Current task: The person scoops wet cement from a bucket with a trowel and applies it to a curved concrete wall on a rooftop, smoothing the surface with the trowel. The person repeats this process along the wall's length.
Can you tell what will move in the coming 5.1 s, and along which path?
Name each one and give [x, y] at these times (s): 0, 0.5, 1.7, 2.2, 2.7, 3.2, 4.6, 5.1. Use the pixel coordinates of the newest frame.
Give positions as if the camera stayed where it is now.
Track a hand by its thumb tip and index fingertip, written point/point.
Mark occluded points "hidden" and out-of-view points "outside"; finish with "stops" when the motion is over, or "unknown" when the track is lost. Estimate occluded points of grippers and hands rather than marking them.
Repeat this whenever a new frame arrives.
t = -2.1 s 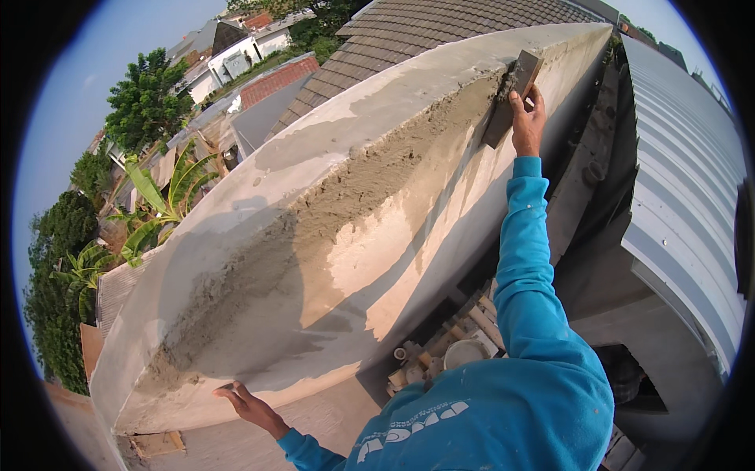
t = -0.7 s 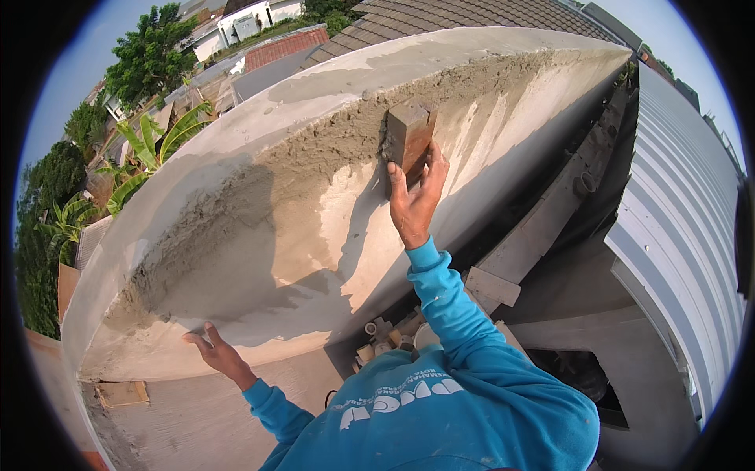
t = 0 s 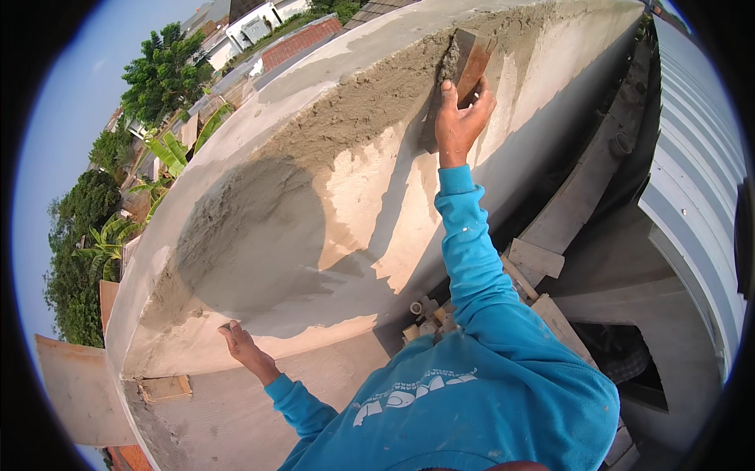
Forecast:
wooden plastering float block: [461, 78] [453, 88] [297, 208] [308, 191] [312, 170] [298, 251] [177, 317] [167, 330]
left hand: [231, 324]/[225, 324] [227, 325]/[225, 322] [226, 337]/[222, 334] [268, 337]/[258, 331] [292, 358]/[280, 352] [344, 297]/[308, 291] [207, 302]/[186, 328] [199, 299]/[179, 328]
right hand: [446, 83]/[483, 77] [438, 89]/[474, 87] [310, 228]/[328, 192] [306, 221]/[337, 182] [301, 202]/[340, 161] [304, 276]/[315, 242] [370, 237]/[372, 212] [407, 225]/[409, 206]

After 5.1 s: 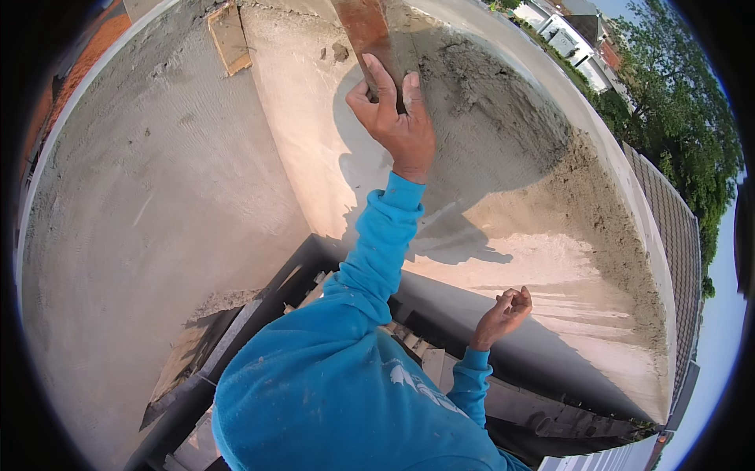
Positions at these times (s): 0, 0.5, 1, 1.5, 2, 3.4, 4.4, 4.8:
wooden plastering float block: [372, 41] [494, 116] [494, 120] [525, 148] [554, 189] [464, 135] [544, 238] [587, 208]
left hand: [424, 88]/[382, 61] [500, 161]/[472, 131] [504, 165]/[480, 136] [513, 184]/[504, 160] [539, 221]/[542, 199] [477, 172]/[451, 143] [503, 239]/[501, 218] [548, 229]/[553, 193]
right hand: [509, 292]/[522, 288] [508, 291]/[519, 285] [525, 305]/[533, 300] [529, 297]/[537, 291] [524, 324]/[529, 320] [535, 311]/[539, 305] [525, 236]/[540, 249] [565, 241]/[586, 249]

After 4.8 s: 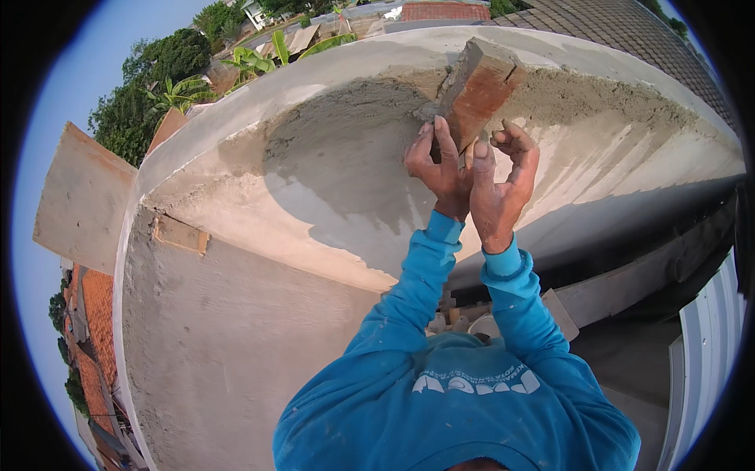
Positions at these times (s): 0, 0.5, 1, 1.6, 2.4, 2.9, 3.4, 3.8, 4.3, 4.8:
wooden plastering float block: [475, 97] [344, 162] [263, 184] [333, 144] [237, 185] [531, 131] [310, 142] [541, 113] [513, 155] [392, 128]
left hand: [471, 144]/[435, 121] [381, 177]/[333, 185] [296, 187]/[265, 205] [366, 165]/[317, 171] [270, 185]/[236, 203] [531, 164]/[512, 135] [354, 151]/[301, 167] [541, 145]/[521, 117] [505, 185]/[486, 160] [429, 191]/[398, 173]
right hand: [475, 144]/[505, 126] [591, 245]/[600, 240] [543, 221]/[549, 210] [542, 216]/[547, 205] [546, 229]/[548, 221] [569, 239]/[573, 230] [543, 239]/[545, 229] [560, 242]/[564, 234] [506, 195]/[525, 173] [380, 165]/[418, 142]

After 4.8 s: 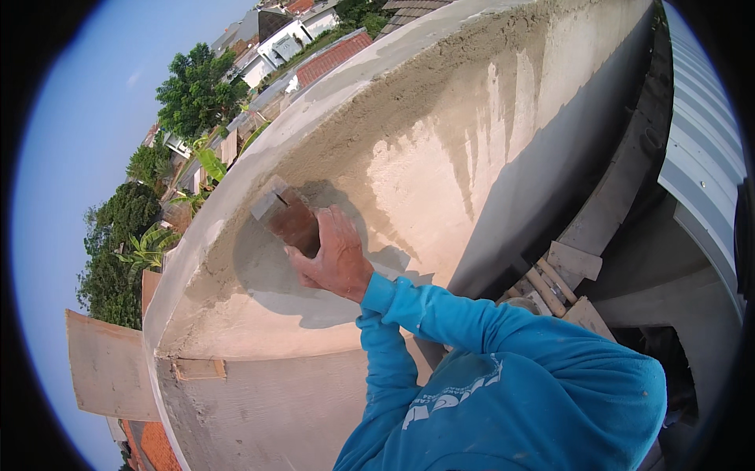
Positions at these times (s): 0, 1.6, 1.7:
wooden plastering float block: [290, 219] [513, 87] [500, 82]
left hand: [358, 244]/[325, 245] [278, 280]/[245, 293] [278, 281]/[245, 294]
right hand: [297, 252]/[316, 217] [510, 74]/[532, 71] [499, 75]/[524, 68]

